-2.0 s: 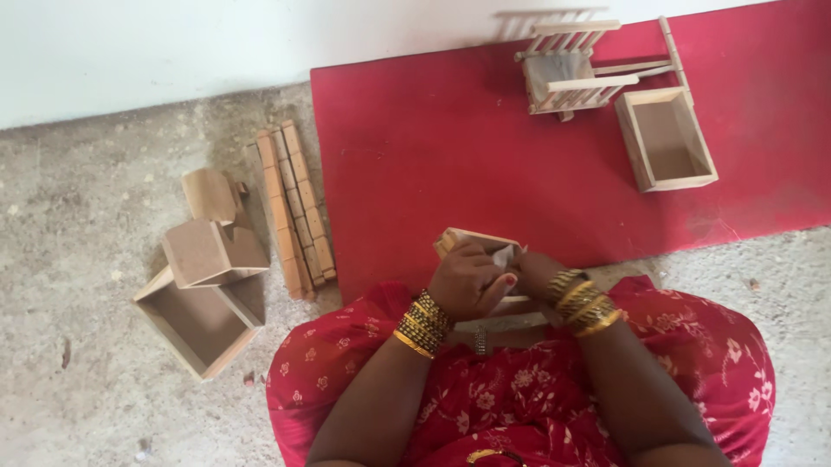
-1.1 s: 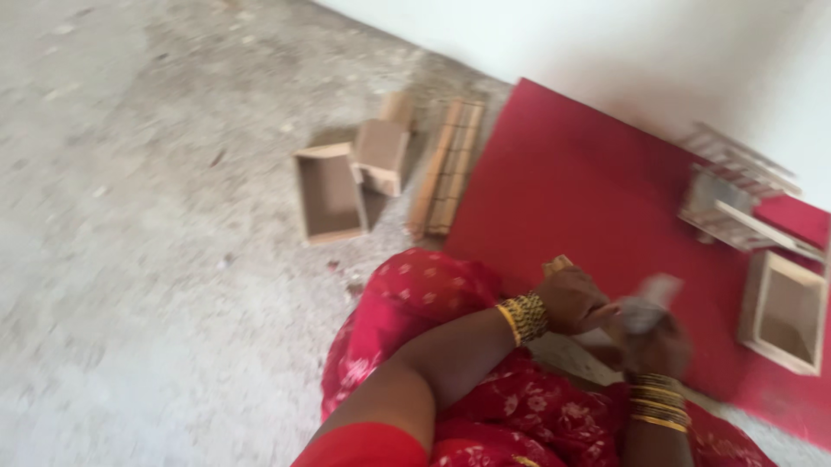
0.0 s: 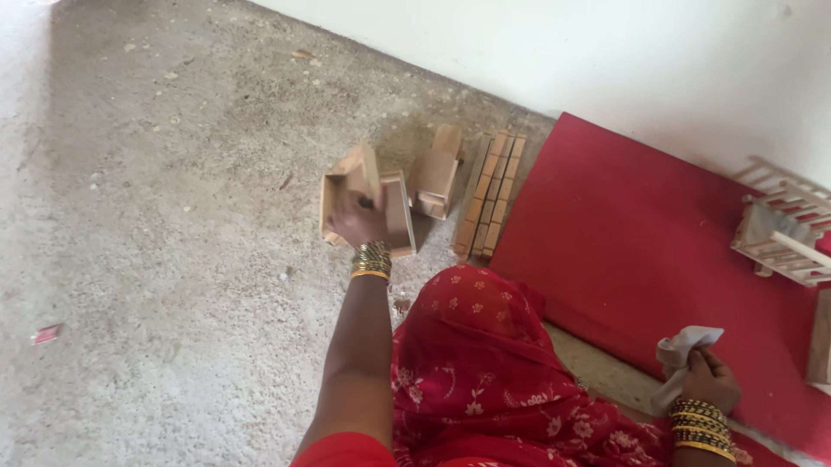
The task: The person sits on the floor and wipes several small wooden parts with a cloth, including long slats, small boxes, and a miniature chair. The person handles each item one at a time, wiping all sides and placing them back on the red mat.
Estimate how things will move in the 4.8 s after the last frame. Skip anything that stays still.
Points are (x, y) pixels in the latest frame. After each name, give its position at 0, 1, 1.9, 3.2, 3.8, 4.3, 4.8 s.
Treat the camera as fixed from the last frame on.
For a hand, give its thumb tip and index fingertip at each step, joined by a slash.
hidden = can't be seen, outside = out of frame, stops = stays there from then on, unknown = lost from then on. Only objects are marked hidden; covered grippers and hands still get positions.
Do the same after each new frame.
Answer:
small wooden box: (353, 195) (378, 218) stops
small wooden box: (822, 340) (822, 340) (809, 355) (615, 339) (621, 341) (648, 336) (667, 300)
pale grey cloth: (683, 357) (802, 373) (767, 424) (669, 325) (684, 329) (703, 364) (626, 330)
left hand: (385, 175)/(364, 196) (522, 217)/(527, 212) (582, 313)/(580, 313) (582, 278)/(593, 301) (598, 305)/(578, 323) (608, 296)/(600, 317) (603, 286)/(601, 312)
right hand: (696, 349)/(696, 347) (806, 379)/(823, 377) (806, 388)/(809, 401) (625, 364)/(656, 338) (655, 334)/(671, 324) (694, 355)/(718, 342) (607, 341)/(625, 318)

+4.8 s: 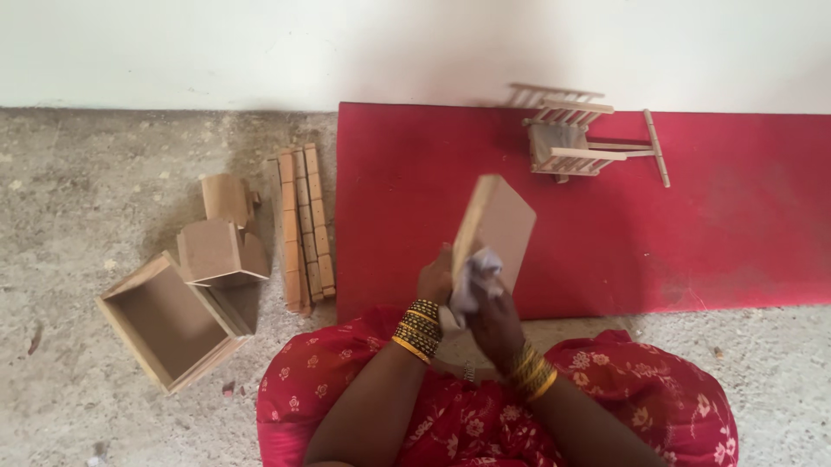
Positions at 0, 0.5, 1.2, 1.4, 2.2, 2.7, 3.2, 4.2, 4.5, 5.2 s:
small wooden box: (495, 240) (492, 232) (521, 292) (494, 277) (494, 277) (494, 270) (468, 239) (151, 290) (150, 296) (153, 313)
pale grey cloth: (478, 282) (539, 280) (621, 280) (590, 268) (489, 278) (508, 284) (551, 270) (523, 271) (517, 280) (525, 280)
left hand: (448, 245)/(460, 266) (443, 244)/(465, 246) (457, 264)/(463, 258) (459, 278)/(450, 231) (470, 262)/(457, 235) (477, 253)/(468, 229) (457, 227)/(427, 200) (164, 306)/(148, 330) (188, 294)/(166, 301) (424, 253)/(416, 242)
right hand: (468, 299)/(472, 271) (541, 268)/(537, 253) (616, 262)/(598, 259) (611, 248)/(597, 253) (473, 303)/(475, 300) (492, 289)/(507, 273) (552, 254)/(555, 250) (528, 255)/(533, 252) (517, 256)/(529, 257) (539, 259)/(539, 252)

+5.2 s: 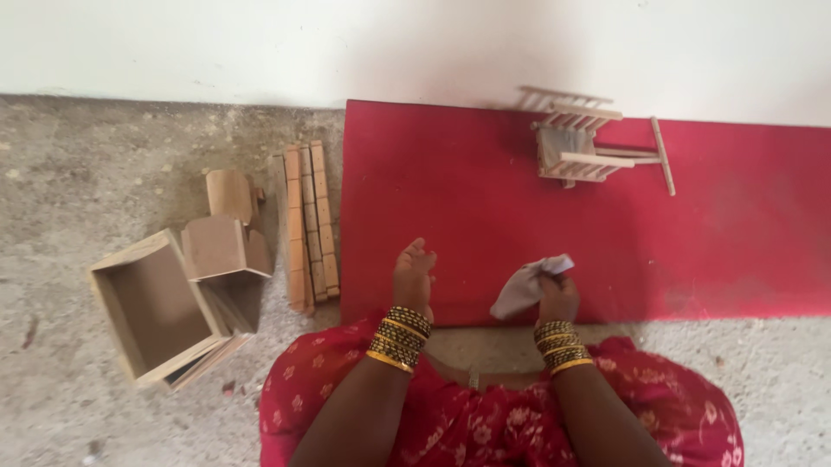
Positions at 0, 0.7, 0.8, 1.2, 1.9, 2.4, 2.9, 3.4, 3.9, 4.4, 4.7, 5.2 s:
miniature wooden cart with chair-like rails: (570, 147) (570, 147) (567, 152) (566, 150) (535, 194) (499, 297) (510, 302) (510, 305) (500, 313) (482, 320) (487, 317) (496, 311)
pale grey cloth: (528, 284) (581, 192) (577, 193) (592, 191) (542, 220) (488, 339) (513, 291) (513, 277) (518, 272) (491, 252) (455, 282) (543, 250)
left hand: (428, 255)/(420, 243) (481, 274)/(479, 265) (480, 278)/(478, 268) (478, 277)/(478, 269) (477, 270)/(474, 262) (454, 302)/(450, 282) (469, 302)/(469, 284) (471, 303)/(474, 282) (457, 311)/(453, 287) (431, 320)/(432, 295) (439, 333)/(440, 315) (447, 318)/(444, 291)
right hand: (544, 264)/(544, 257) (590, 163)/(605, 187) (581, 168)/(596, 188) (600, 170)/(626, 166) (543, 222)/(543, 224) (498, 367)/(480, 352) (473, 350)/(480, 322) (494, 321)/(489, 298) (522, 285)/(518, 284) (474, 287)/(473, 268) (452, 313)/(451, 275) (541, 274)/(542, 259)

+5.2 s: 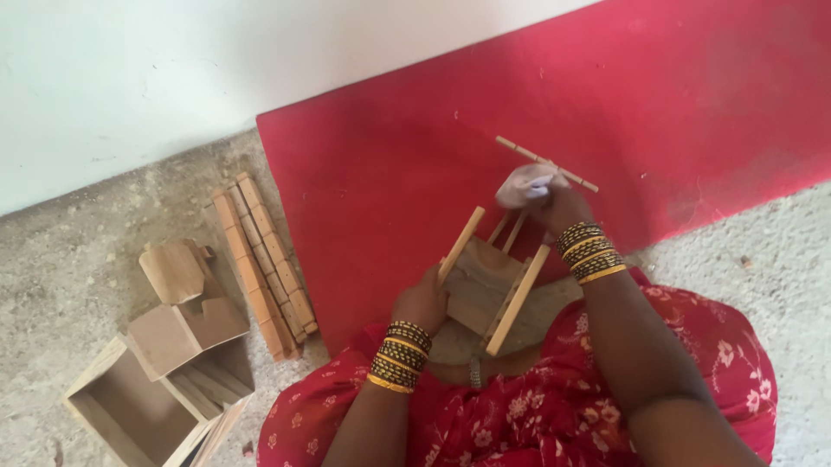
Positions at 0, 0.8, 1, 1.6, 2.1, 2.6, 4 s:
miniature wooden cart with chair-like rails: (483, 282) (496, 279) (498, 280) (500, 284) (498, 277) (486, 265) (572, 172)
pale grey cloth: (526, 187) (523, 197) (539, 142) (579, 171) (588, 215) (566, 228) (652, 180)
left hand: (446, 293)/(435, 266) (460, 282)/(454, 258) (466, 280)/(454, 264) (474, 265)/(461, 267) (475, 260)/(460, 261) (468, 247)/(467, 239) (550, 177)/(539, 180)
right hand: (531, 213)/(528, 196) (543, 213)/(536, 204) (548, 140)/(555, 124) (579, 184)/(584, 190) (584, 237)/(596, 235) (576, 237)/(593, 232) (685, 203)/(661, 201)

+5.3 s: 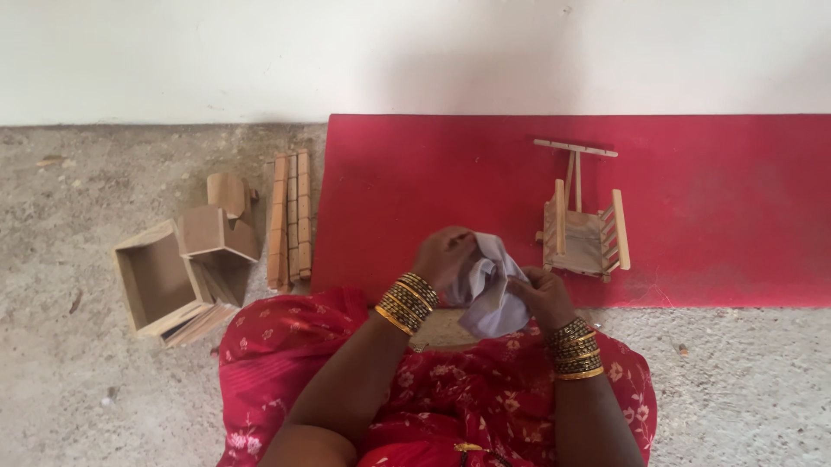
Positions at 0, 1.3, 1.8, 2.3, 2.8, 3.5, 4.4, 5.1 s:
pale grey cloth: (490, 285) (452, 291) (472, 319) (473, 323) (492, 306) (461, 330) (489, 333) (371, 272)
long notched wooden slat: (277, 222) (277, 222) (277, 222) (277, 222) (277, 222) (281, 212) (360, 249) (390, 275)
left hand: (468, 239)/(470, 243) (424, 264)/(453, 269) (477, 280)/(497, 293) (459, 287)/(444, 260) (343, 219)/(294, 224) (283, 235)/(271, 236) (271, 231)/(303, 235) (300, 241)/(315, 244)
right hand: (509, 279)/(503, 280) (461, 309)/(461, 299) (465, 313)/(464, 283) (461, 333)/(475, 295) (484, 290)/(489, 281) (455, 319)/(462, 324) (475, 321)/(484, 324) (370, 285)/(369, 280)

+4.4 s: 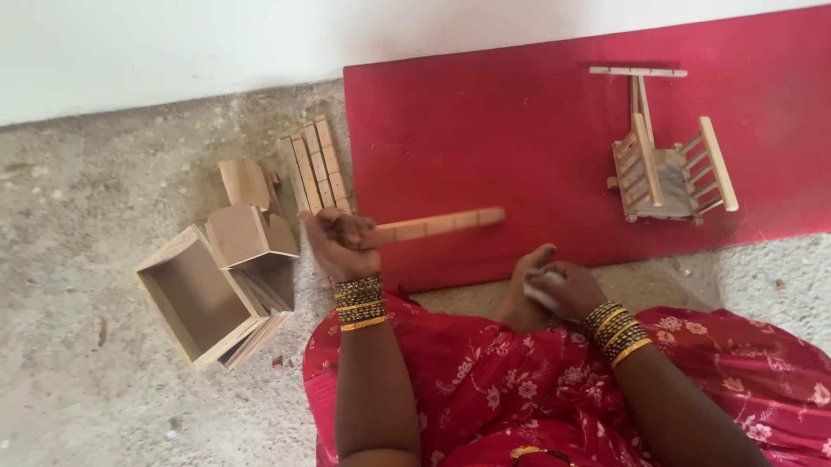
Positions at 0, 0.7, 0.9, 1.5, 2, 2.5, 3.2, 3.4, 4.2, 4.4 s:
pale grey cloth: (544, 288) (409, 243) (476, 240) (440, 240) (486, 226) (520, 231) (393, 214) (476, 224) (562, 209) (500, 265)
long notched wooden slat: (422, 227) (442, 247) (422, 245) (432, 235) (422, 221) (426, 224) (439, 222) (433, 222) (588, 177) (588, 177)
left hand: (299, 218)/(337, 216) (324, 221)/(341, 221) (331, 226)/(338, 220) (339, 218)/(342, 203) (351, 192)/(343, 187) (341, 192)/(357, 202) (338, 203)/(353, 186) (339, 197)/(348, 179) (374, 186)/(353, 185) (364, 198)/(334, 204)
right hand: (529, 279)/(534, 278) (410, 257)/(408, 252) (471, 243)/(474, 253) (434, 249)/(438, 234) (426, 236)/(427, 206) (516, 257)/(508, 216) (388, 231)/(386, 202) (467, 232)/(467, 223) (555, 213)/(560, 205) (508, 267)/(502, 260)

